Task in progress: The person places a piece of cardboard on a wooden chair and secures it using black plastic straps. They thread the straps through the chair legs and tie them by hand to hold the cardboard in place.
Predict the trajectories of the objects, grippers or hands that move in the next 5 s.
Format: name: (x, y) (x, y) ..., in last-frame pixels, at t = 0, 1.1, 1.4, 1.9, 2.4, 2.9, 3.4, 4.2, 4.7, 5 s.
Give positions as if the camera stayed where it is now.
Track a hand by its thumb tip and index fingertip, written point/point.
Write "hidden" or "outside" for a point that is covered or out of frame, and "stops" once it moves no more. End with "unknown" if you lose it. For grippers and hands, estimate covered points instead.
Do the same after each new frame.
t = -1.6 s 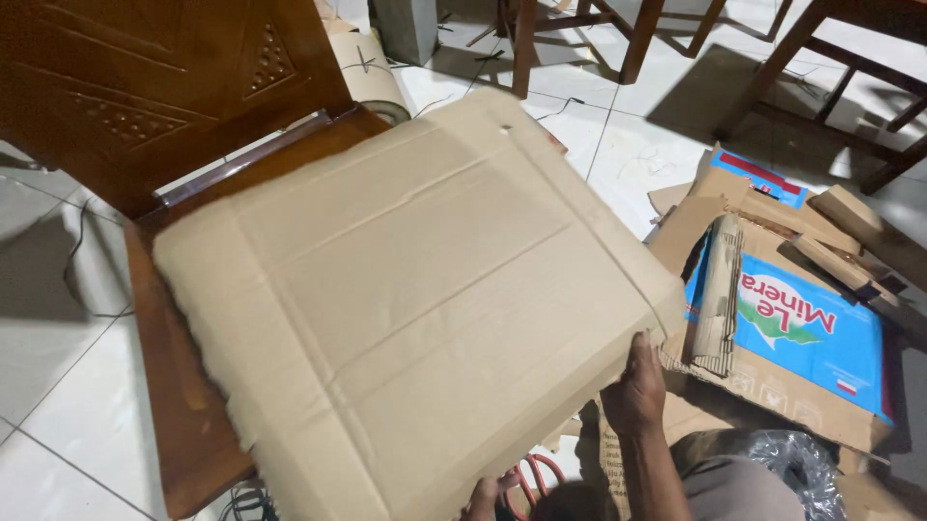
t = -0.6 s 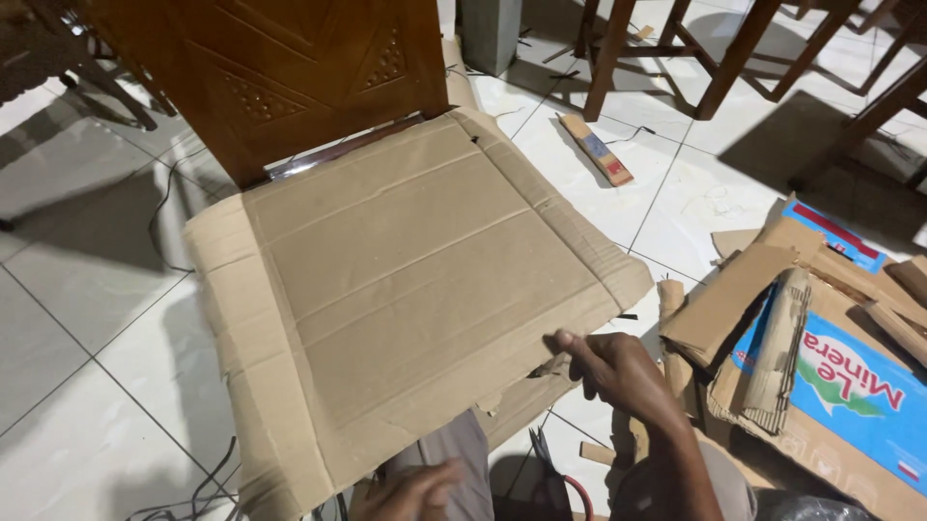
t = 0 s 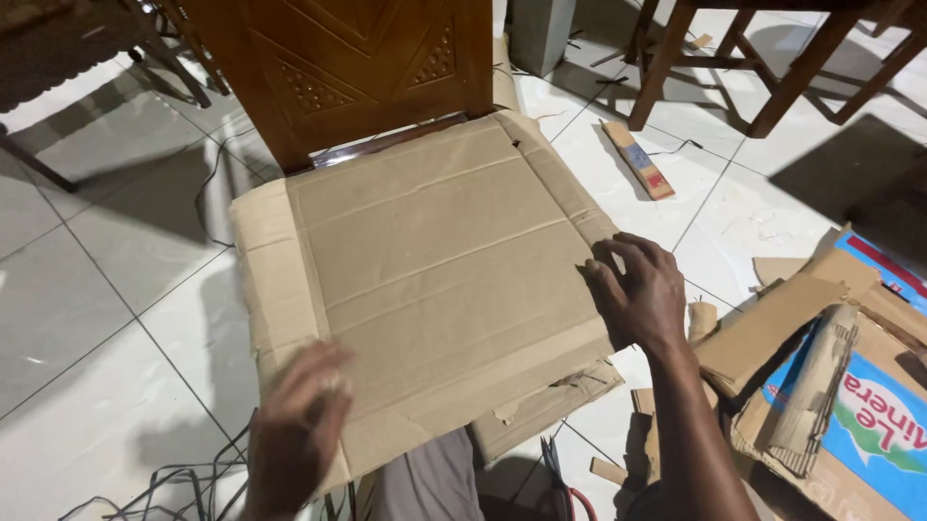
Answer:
large plain cardboard sheet: (432, 282) (437, 282) (423, 278) (424, 279) (431, 274) (412, 283) (412, 276) (421, 273) (418, 272) (417, 265)
left hand: (342, 392)/(351, 378) (292, 264)/(266, 280) (273, 247)/(251, 264) (263, 251)/(242, 266) (271, 253)/(234, 238) (474, 417)/(469, 325) (460, 382)/(474, 330) (451, 358)/(476, 331) (455, 358)/(475, 323) (460, 350)/(475, 326)
right hand: (590, 266)/(600, 250) (579, 241)/(592, 233) (562, 259)/(574, 261) (565, 262)/(570, 260) (574, 247)/(588, 238) (570, 348)/(556, 298) (563, 367)/(551, 300) (561, 336)/(558, 312) (549, 332)/(533, 307) (520, 358)/(531, 314)

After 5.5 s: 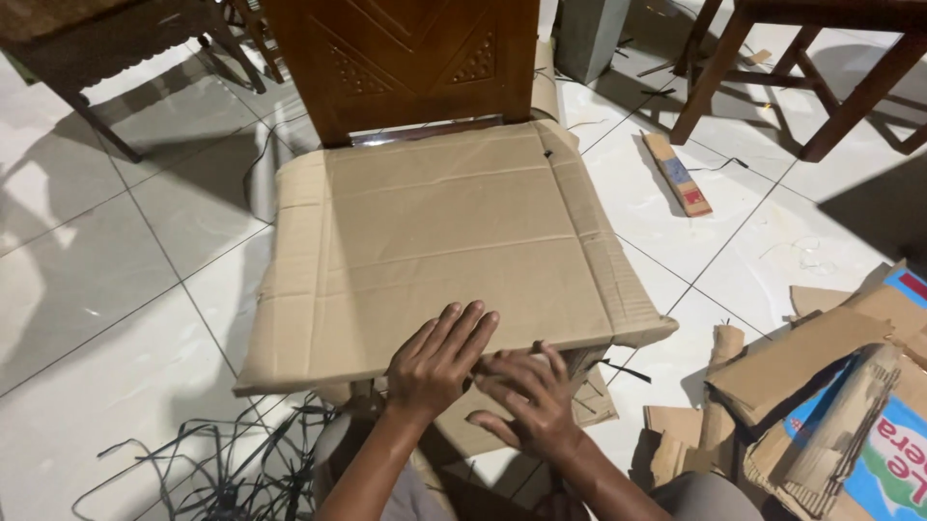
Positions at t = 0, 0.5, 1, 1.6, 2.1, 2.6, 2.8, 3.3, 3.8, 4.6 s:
large plain cardboard sheet: (445, 256) (459, 279) stops
black plastic strap: hidden hidden hidden hidden hidden hidden hidden hidden (424, 441) (440, 431)
left hand: (472, 339)/(492, 316) (481, 412)/(493, 389) (453, 457)/(445, 420) (404, 464)/(399, 435) (390, 470)/(383, 454) (360, 471)/(351, 458) (350, 460)/(346, 446) (334, 435)/(329, 424) (422, 475)/(428, 461) (315, 483)/(286, 458)
right hand: (469, 414)/(480, 384) (492, 412)/(491, 439) (445, 416)/(452, 443) (410, 444)/(418, 422) (430, 470)/(426, 455) (443, 473)/(442, 456) (453, 477)/(459, 471) (474, 491)/(475, 482) (428, 419)/(423, 427) (553, 370)/(547, 389)

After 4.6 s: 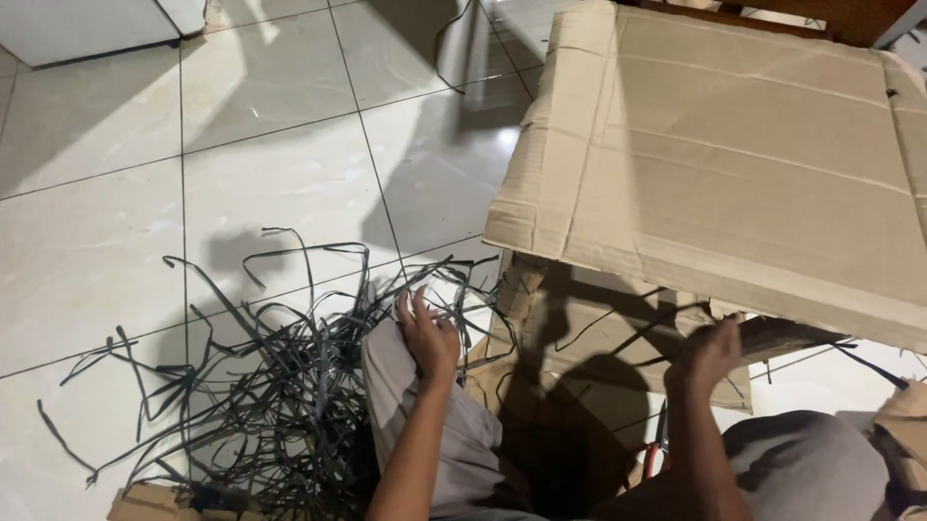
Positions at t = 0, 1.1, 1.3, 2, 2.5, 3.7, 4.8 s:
black plastic strap: (579, 326) (534, 297) (535, 295) (559, 299) (567, 324) (576, 304) (550, 322)
left hand: (441, 323)/(427, 290) (435, 282)/(441, 283) (435, 293)/(433, 293) (527, 310)/(521, 305) (561, 306)/(574, 307) (463, 277)/(465, 269) (545, 311)/(543, 310)
right hand: (729, 316)/(714, 331) (620, 311)/(617, 321) (629, 307)/(627, 318) (590, 310)/(589, 316) (568, 326)/(566, 327) (688, 328)/(686, 337) (562, 330)/(561, 335)

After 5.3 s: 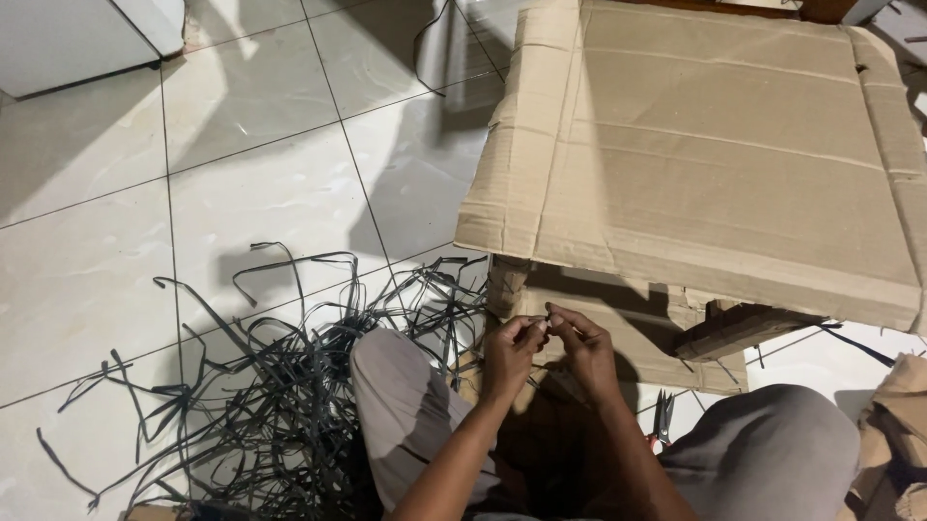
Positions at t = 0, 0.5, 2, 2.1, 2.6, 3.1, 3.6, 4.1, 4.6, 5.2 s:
black plastic strap: (542, 320) (529, 315) (495, 319) (483, 316) (541, 310) (546, 308) (604, 326) (844, 341) outside (656, 151)
left hand: (543, 323)/(545, 325) (499, 299)/(502, 300) (392, 270)/(406, 271) (354, 268)/(364, 265) (532, 339)/(521, 338) (471, 274)/(485, 269) (422, 229)/(431, 217) (436, 230)/(440, 222) (421, 182)/(425, 182) (679, 153)/(657, 172)
right hand: (553, 321)/(551, 308) (556, 323)/(553, 320) (566, 330)/(575, 346) (581, 332)/(585, 347) (561, 314)/(562, 327) (600, 318)/(602, 324) (837, 336)/(837, 333) outside outside outside

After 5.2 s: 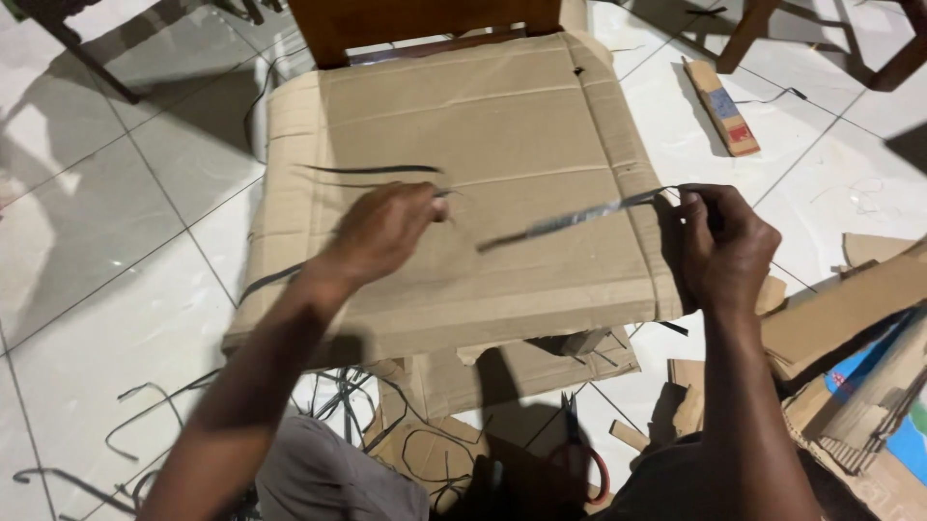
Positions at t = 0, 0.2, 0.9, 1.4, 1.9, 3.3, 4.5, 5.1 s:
black plastic strap: (420, 203) (386, 246) (456, 245) (441, 257) (422, 273) (406, 274) (399, 280) (422, 273)
left hand: (436, 202)/(432, 221) (493, 198)/(491, 208) (590, 207)/(579, 222) (648, 203)/(641, 216) (667, 212)/(686, 212) (681, 205)/(662, 228) (670, 217)/(658, 225) (644, 224)/(646, 213)
right hand: (688, 200)/(689, 191) (698, 193)/(697, 186) (723, 210)/(716, 212) (685, 238)/(684, 236) (679, 242)/(674, 247) (701, 252)/(699, 247) (694, 218)/(693, 225) (666, 213)/(676, 209)

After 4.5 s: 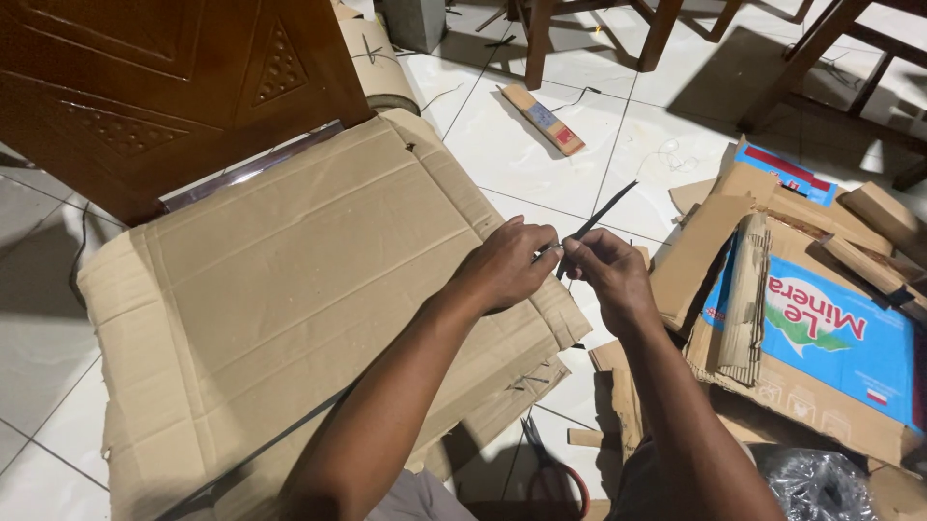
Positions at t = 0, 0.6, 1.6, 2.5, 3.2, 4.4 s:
black plastic strap: (322, 408) (345, 388) (361, 360) (330, 382) (320, 389) (322, 398)
left hand: (549, 253)/(542, 261) (531, 269)/(528, 256) (138, 510)/(151, 502) (544, 247)/(535, 242) (524, 243)/(529, 234) (545, 256)/(553, 254)
right hand: (568, 244)/(570, 249) (545, 247)/(552, 240) (557, 246)/(564, 229) (550, 246)/(554, 238) (541, 258)/(540, 246) (555, 244)/(553, 250)

